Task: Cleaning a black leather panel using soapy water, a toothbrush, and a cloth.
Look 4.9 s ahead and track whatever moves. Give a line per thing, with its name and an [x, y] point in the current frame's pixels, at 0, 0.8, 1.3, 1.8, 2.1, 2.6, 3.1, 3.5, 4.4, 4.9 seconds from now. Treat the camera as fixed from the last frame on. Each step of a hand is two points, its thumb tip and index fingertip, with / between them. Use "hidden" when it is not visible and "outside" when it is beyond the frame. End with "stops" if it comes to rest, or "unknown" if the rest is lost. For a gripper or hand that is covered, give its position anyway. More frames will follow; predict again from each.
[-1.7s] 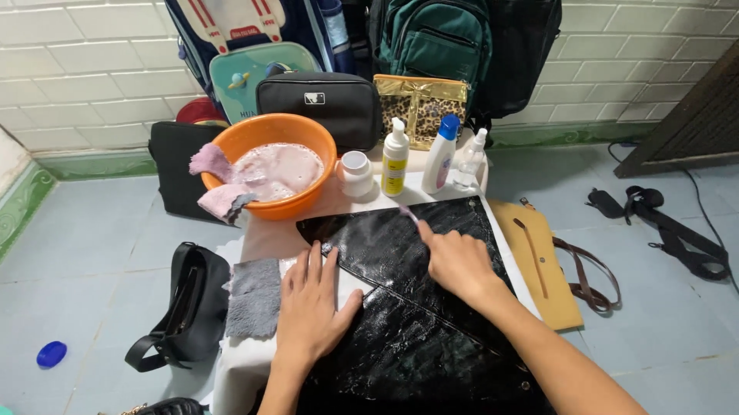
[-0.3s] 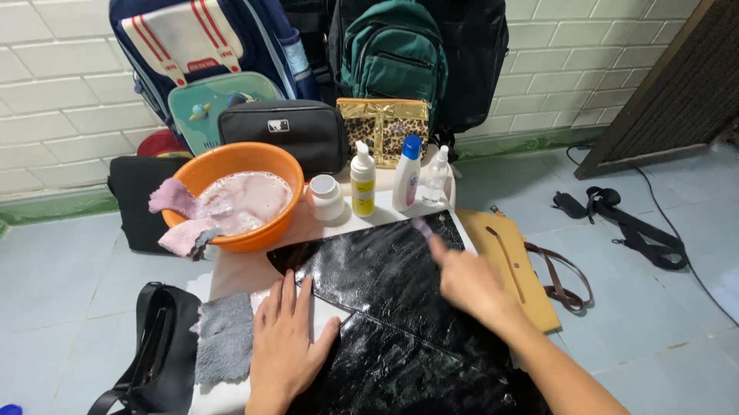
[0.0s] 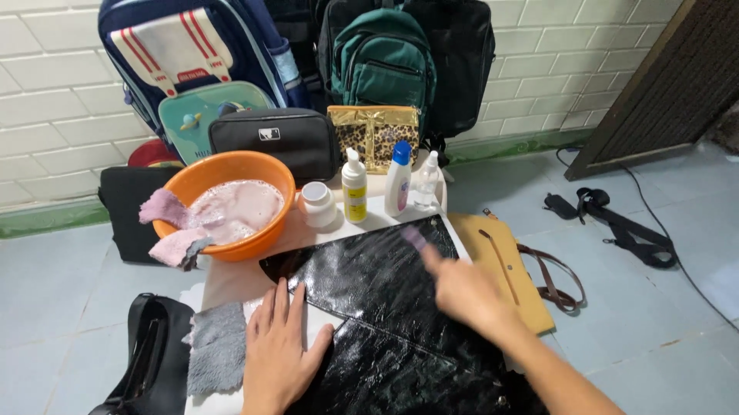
purple and white toothbrush: [423, 247] [442, 228] [448, 237] [444, 240] [450, 230] [437, 240] [437, 247] [445, 262] [440, 272] [448, 271]
right hand: [447, 288]/[423, 257] [447, 265]/[437, 241] [470, 272]/[449, 248] [466, 271]/[452, 241] [453, 264]/[451, 235] [441, 271]/[446, 238] [448, 289]/[450, 254] [451, 303]/[454, 267] [459, 284]/[458, 278] [463, 286]/[459, 279]

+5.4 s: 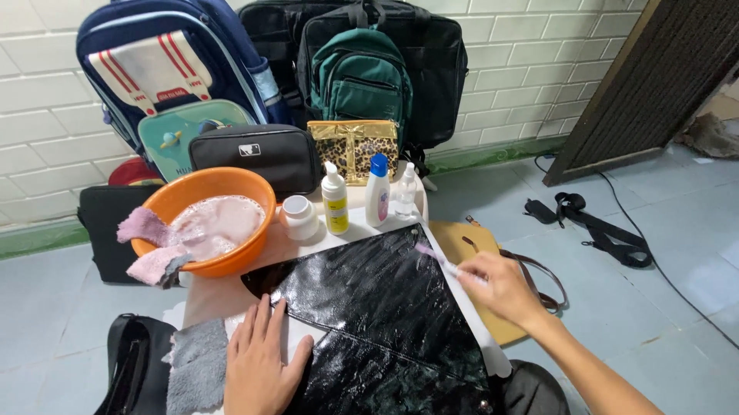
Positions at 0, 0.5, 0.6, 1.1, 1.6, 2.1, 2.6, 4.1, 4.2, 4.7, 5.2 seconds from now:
purple and white toothbrush: [448, 266] [442, 271] [433, 287] [451, 271] [447, 262] [405, 296] [405, 274] [328, 280] [318, 284] [304, 284] [373, 269]
left hand: [309, 341]/[279, 303] [310, 342]/[280, 303] [310, 342]/[281, 303] [308, 340]/[278, 301] [308, 341]/[279, 302] [309, 339]/[280, 303] [309, 342]/[294, 308] [306, 340]/[283, 313] [307, 340]/[283, 313] [308, 340]/[280, 314] [306, 342]/[288, 313]
right hand: [460, 282]/[455, 279] [455, 289]/[454, 291] [452, 302]/[445, 294] [468, 286]/[478, 299] [464, 282]/[469, 284] [433, 294]/[442, 306] [422, 291]/[432, 297] [343, 295]/[354, 298] [331, 298]/[344, 306] [317, 298]/[330, 301] [382, 292]/[395, 294]

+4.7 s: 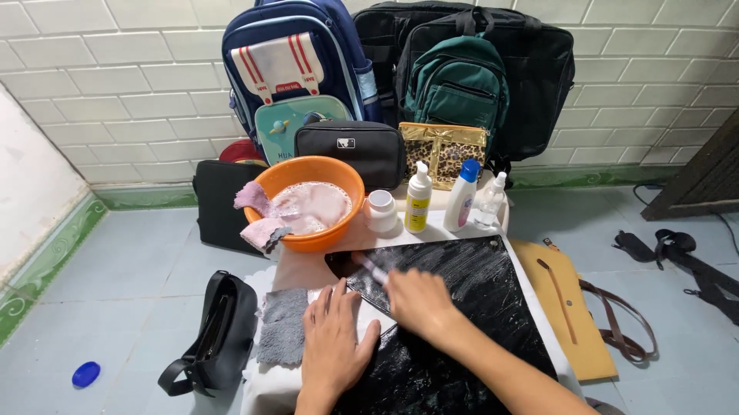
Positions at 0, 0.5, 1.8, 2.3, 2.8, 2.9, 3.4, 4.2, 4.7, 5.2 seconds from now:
purple and white toothbrush: [378, 273] [445, 270] [451, 298] [445, 321] [453, 356] [475, 320] [445, 340] [482, 343] [532, 307] [482, 358]
right hand: [389, 289]/[400, 294] [452, 295]/[464, 300] [468, 313]/[481, 325] [469, 331]/[480, 348] [487, 361]/[496, 376] [502, 338]/[509, 352] [478, 347]/[488, 363] [508, 364]/[522, 380] [548, 343]/[559, 360] [516, 368]/[534, 388]

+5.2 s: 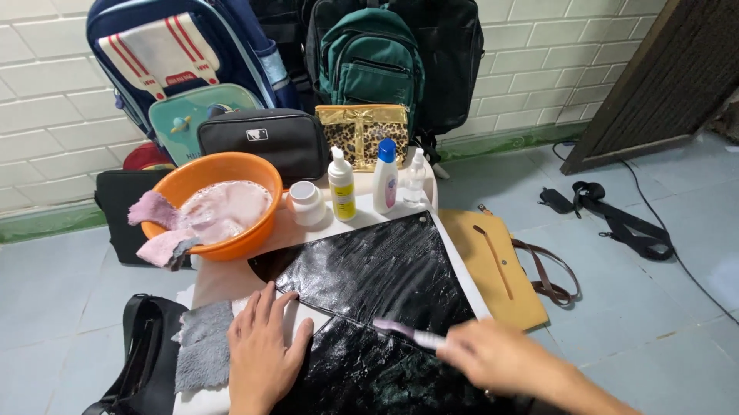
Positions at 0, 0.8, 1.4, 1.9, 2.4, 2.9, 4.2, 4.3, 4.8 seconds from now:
purple and white toothbrush: [419, 337] [464, 307] [470, 294] [469, 327] [465, 354] [480, 270] [469, 369] [481, 345] [466, 388]
left hand: [310, 324]/[291, 297] [312, 326]/[291, 299] [311, 326]/[291, 298] [312, 325]/[292, 296] [308, 324]/[289, 296] [305, 323]/[287, 294] outside/[427, 411] [430, 412]/[448, 399] [412, 388]/[443, 368]
right hand: [450, 340]/[468, 355] [487, 333]/[499, 345] [488, 327]/[507, 346] [499, 343]/[510, 362] [496, 363]/[513, 372] [509, 281]/[515, 287] [498, 394]/[515, 408] [505, 369]/[520, 377] [502, 409]/outside

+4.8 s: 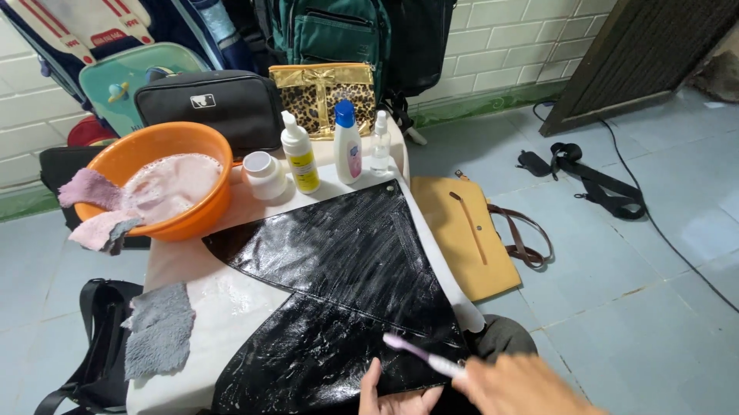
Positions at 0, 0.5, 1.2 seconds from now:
purple and white toothbrush: [432, 360] [445, 364] [463, 307]
right hand: [467, 379]/[486, 383] [476, 387]/[502, 396] [494, 317]/[510, 325]

